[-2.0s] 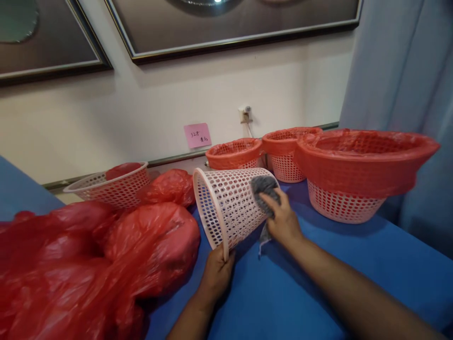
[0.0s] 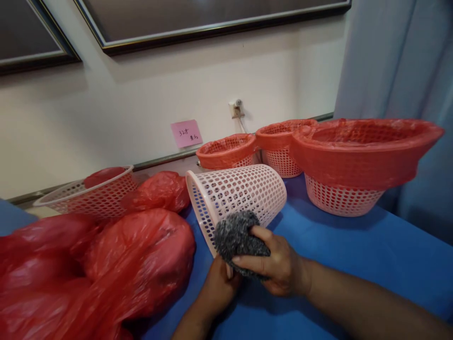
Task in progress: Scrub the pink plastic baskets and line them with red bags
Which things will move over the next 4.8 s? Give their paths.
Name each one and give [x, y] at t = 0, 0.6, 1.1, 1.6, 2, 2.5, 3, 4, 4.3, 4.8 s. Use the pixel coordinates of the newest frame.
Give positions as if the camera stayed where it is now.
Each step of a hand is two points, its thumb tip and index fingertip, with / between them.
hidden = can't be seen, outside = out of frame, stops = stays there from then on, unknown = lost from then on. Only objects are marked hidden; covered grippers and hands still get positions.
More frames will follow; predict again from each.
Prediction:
gray scrubbing cloth: [239, 240] [245, 220] [261, 197] [281, 190] [243, 229] [244, 228] [282, 194] [242, 239] [281, 195] [275, 196]
left hand: [248, 265]/[250, 249] [245, 258]/[249, 243] [242, 256]/[250, 240] [237, 255]/[240, 241] [240, 259]/[247, 246] [247, 261]/[252, 246] [245, 256]/[248, 240] [239, 258]/[242, 247] [239, 255]/[242, 238] [238, 252]/[243, 238]
right hand: [258, 270]/[235, 262] [264, 243]/[247, 226] [275, 212]/[269, 192] [279, 203]/[276, 186] [265, 251]/[245, 236] [266, 252]/[245, 237] [280, 203]/[278, 185] [263, 265]/[242, 249] [280, 202]/[279, 186] [277, 211]/[272, 193]

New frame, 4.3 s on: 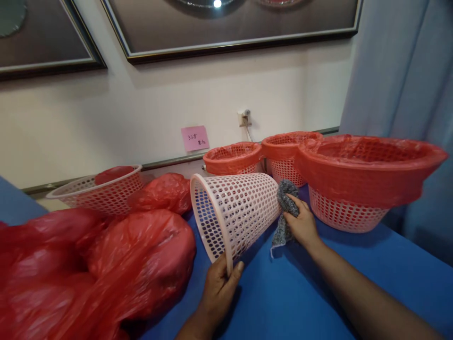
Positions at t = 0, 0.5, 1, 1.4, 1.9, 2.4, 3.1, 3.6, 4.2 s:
gray scrubbing cloth: [286, 205] [280, 205] [242, 253] [288, 204] [273, 209] [247, 255] [251, 239] [278, 204] [288, 204]
left hand: [242, 262]/[245, 245] [241, 258]/[246, 245] [245, 270]/[244, 262] [241, 267]/[244, 248] [241, 267]/[249, 254] [251, 275]/[254, 259] [248, 271]/[253, 251] [249, 270]/[249, 250] [245, 267]/[249, 249]
right hand: [284, 211]/[284, 195] [281, 221]/[277, 202] [266, 289]/[239, 274] [286, 213]/[284, 196] [280, 230]/[274, 210] [269, 287]/[245, 275] [272, 266]/[253, 247] [281, 224]/[275, 204] [283, 212]/[284, 195]

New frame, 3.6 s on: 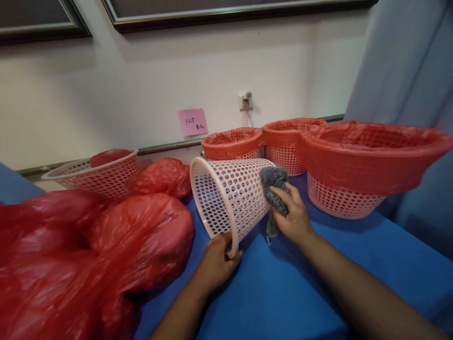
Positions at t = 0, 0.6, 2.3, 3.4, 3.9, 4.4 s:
gray scrubbing cloth: [275, 190] [284, 190] [241, 229] [285, 185] [257, 202] [244, 230]
left hand: [243, 250]/[244, 232] [239, 247]/[244, 231] [243, 253]/[245, 241] [245, 252]/[254, 231] [235, 250]/[240, 236] [247, 257]/[250, 240]
right hand: [277, 209]/[272, 190] [279, 197]/[281, 182] [256, 266]/[239, 249] [281, 197]/[280, 181] [270, 226]/[261, 208] [263, 262]/[244, 245]

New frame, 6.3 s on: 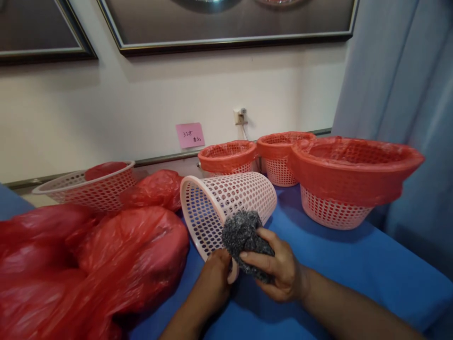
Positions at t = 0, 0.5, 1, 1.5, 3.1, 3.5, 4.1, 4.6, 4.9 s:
pink perforated plastic basket: [227, 210] [228, 212] [231, 206] [227, 214] [229, 208] [224, 217] [224, 217] [225, 215] [229, 222]
gray scrubbing cloth: [245, 240] [258, 211] [233, 246] [251, 218] [228, 238] [267, 195] [264, 201] [240, 230] [282, 193]
left hand: [241, 267]/[246, 255] [228, 258]/[232, 243] [230, 262]/[237, 256] [236, 266]/[235, 251] [228, 259]/[233, 246] [230, 264]/[238, 247] [226, 261]/[228, 242] [231, 281]/[242, 251] [237, 283]/[251, 258]
right hand: [259, 273]/[244, 253] [265, 231]/[258, 214] [251, 272]/[234, 253] [261, 246]/[251, 225] [239, 260]/[224, 246] [265, 205]/[267, 188] [269, 213]/[265, 198] [257, 246]/[247, 230] [280, 199]/[281, 187]

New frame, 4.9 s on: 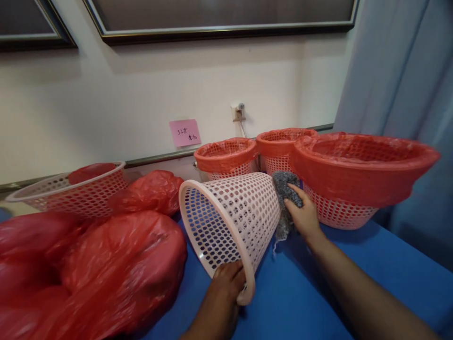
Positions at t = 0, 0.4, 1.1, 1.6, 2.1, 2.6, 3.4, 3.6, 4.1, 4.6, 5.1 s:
pink perforated plastic basket: [230, 225] [225, 221] [228, 220] [223, 222] [226, 218] [229, 215] [234, 213] [232, 218] [236, 214] [227, 221] [227, 220]
gray scrubbing cloth: [286, 193] [247, 242] [249, 243] [264, 203] [262, 209] [249, 240] [240, 243] [285, 195] [241, 248] [271, 198] [279, 198]
left hand: [240, 290]/[255, 263] [244, 297]/[242, 259] [247, 288]/[251, 255] [245, 278]/[255, 254] [238, 276]/[241, 251] [242, 279]/[249, 255] [235, 274]/[240, 254] [239, 274]/[248, 254] [238, 272]/[243, 258] [242, 275]/[254, 256] [244, 284]/[249, 256]
right hand: [285, 200]/[285, 186] [263, 265]/[249, 250] [263, 271]/[249, 255] [272, 225]/[268, 207] [271, 223]/[266, 207] [261, 262]/[250, 245] [260, 262]/[246, 245] [284, 203]/[285, 189] [256, 276]/[240, 261] [275, 216]/[272, 198] [280, 207]/[280, 192]

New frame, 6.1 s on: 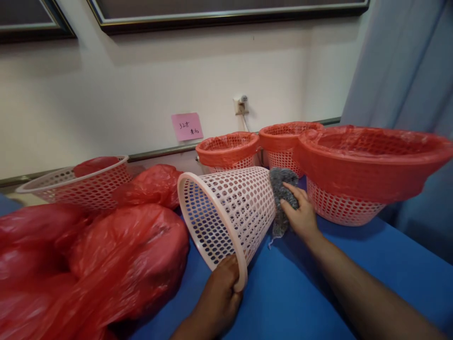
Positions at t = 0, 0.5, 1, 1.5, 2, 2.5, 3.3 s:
pink perforated plastic basket: [227, 218] [228, 216] [228, 210] [226, 213] [234, 207] [227, 209] [214, 213]
gray scrubbing cloth: [283, 192] [264, 205] [249, 229] [276, 195] [242, 246] [289, 213] [281, 232]
left hand: [243, 278]/[257, 252] [242, 276]/[247, 245] [244, 269]/[254, 247] [238, 268]/[244, 247] [241, 270]/[250, 255] unknown
right hand: [282, 201]/[282, 186] [275, 223]/[268, 205] [264, 254]/[249, 234] [278, 208]/[275, 191] [259, 275]/[240, 258] [286, 198]/[283, 187] [282, 216]/[275, 205]

